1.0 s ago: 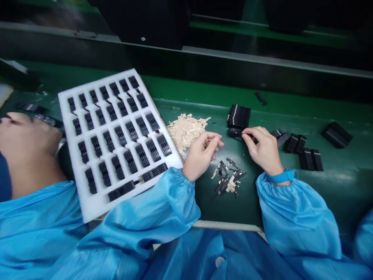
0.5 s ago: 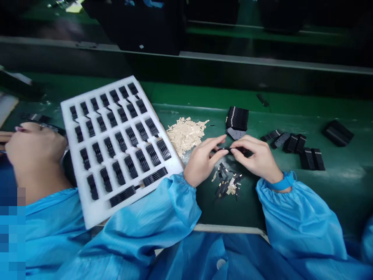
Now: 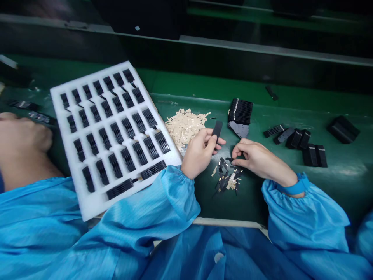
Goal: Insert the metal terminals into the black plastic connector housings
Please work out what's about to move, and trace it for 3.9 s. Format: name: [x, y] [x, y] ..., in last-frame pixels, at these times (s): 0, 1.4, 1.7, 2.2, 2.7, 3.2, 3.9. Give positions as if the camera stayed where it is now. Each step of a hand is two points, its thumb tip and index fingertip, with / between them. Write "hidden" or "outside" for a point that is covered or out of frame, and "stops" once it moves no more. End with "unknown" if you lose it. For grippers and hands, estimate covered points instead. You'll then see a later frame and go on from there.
flat black connector housing: [217, 131] [215, 141] [215, 141] [208, 136] [215, 141] [220, 146] [219, 144]
small black and gold terminal strip: [229, 160] [226, 147] [225, 148] [232, 143] [228, 146] stops
left hand: [217, 136]/[218, 135] [222, 144]/[215, 150] [224, 143]/[218, 148] [213, 140]/[207, 147] [225, 144]/[224, 146] [222, 149]/[221, 151] [221, 145]/[221, 147]
right hand: [233, 161]/[234, 158] [227, 147]/[228, 149] [228, 148]/[227, 150] [234, 145]/[234, 146] [232, 146]/[231, 148] [230, 148]/[228, 149] [230, 144]/[227, 147]

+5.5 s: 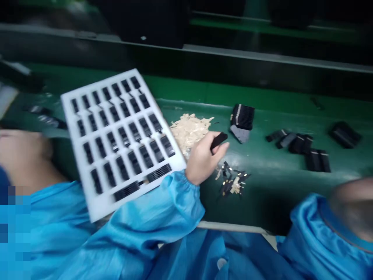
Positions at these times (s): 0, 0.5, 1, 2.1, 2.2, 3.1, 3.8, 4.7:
flat black connector housing: [219, 141] [223, 145] [228, 147] [229, 147] [229, 147] [226, 147] stops
left hand: [224, 146]/[222, 140] [220, 152]/[225, 147] [228, 152]/[229, 148] [231, 152]/[229, 147] [230, 152]/[230, 147] [230, 150]/[226, 148] [228, 153]/[223, 152] [230, 153]/[224, 154]

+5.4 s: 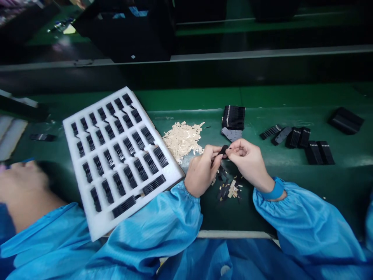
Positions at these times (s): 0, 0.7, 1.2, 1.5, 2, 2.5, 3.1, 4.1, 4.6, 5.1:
flat black connector housing: [223, 152] [222, 152] [223, 152] [222, 155] [220, 155] [222, 155] [221, 154] [267, 116] [299, 89] [299, 89]
left hand: [221, 157]/[222, 150] [225, 152]/[221, 150] [225, 153]/[222, 151] [224, 152]/[224, 151] [223, 150]/[222, 150] [225, 151]/[224, 151] [223, 151]/[223, 152] [216, 144]/[219, 149] stops
right hand: [225, 151]/[230, 152] [228, 148]/[231, 150] [225, 149]/[231, 151] [227, 152]/[229, 151] [229, 152]/[230, 149] [233, 148]/[236, 151] [234, 142]/[236, 145] [243, 136]/[242, 138] [241, 135]/[240, 137] [235, 141]/[239, 141]

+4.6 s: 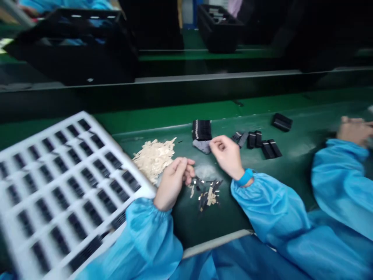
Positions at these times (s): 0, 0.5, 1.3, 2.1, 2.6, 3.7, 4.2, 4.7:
flat black connector housing: [202, 146] [200, 149] [171, 154] [185, 168] [181, 165] [181, 166] [186, 167] [159, 161]
small black and gold terminal strip: hidden hidden [197, 180] [196, 173] [195, 169] [196, 167] [195, 166] [194, 164]
left hand: [187, 159]/[192, 166] [185, 158]/[191, 164] [174, 156]/[178, 158] [196, 168]/[194, 170] [189, 166]/[187, 169] [191, 165]/[192, 163] [193, 168]/[193, 168] [167, 155]/[169, 154]
right hand: [208, 146]/[208, 148] [205, 151]/[208, 152] [197, 178]/[194, 170] [196, 168]/[194, 165] [195, 168]/[197, 169] [198, 165]/[198, 167] [198, 166]/[197, 168] [198, 160]/[195, 163]

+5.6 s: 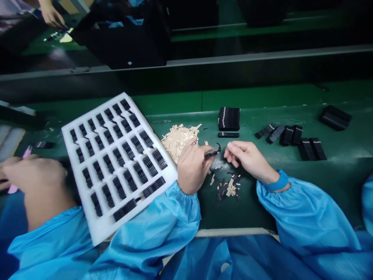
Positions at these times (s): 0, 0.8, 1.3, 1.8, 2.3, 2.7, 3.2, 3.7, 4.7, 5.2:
flat black connector housing: [210, 154] [219, 151] stops
left hand: [215, 153]/[213, 150] [222, 155]/[223, 153] [224, 156]/[224, 153] [223, 157]/[224, 152] [224, 157]/[223, 154] [225, 154]/[221, 153] [220, 155]/[219, 155] [221, 157]/[217, 157] [224, 157]/[218, 157] [220, 155]/[219, 154]
right hand: [227, 144]/[226, 156] [224, 152]/[228, 153] [225, 152]/[229, 154] [225, 152]/[228, 154] [226, 153]/[229, 155] [232, 149]/[234, 145] [225, 154]/[223, 150] [225, 155]/[227, 157] stops

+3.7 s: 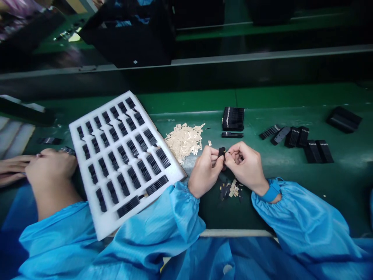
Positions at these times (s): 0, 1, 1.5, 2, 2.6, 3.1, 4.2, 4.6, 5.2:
flat black connector housing: [221, 153] [222, 153] [222, 152] [223, 152] [225, 152] [223, 156] [224, 155] [224, 155] [228, 162]
right hand: [228, 155]/[230, 157] [228, 155]/[230, 158] [227, 154]/[230, 155] [234, 147]/[235, 140] [226, 151]/[229, 150] [226, 156]/[229, 149] [231, 147]/[234, 151] [227, 150]/[222, 148] [222, 159]/[220, 155]

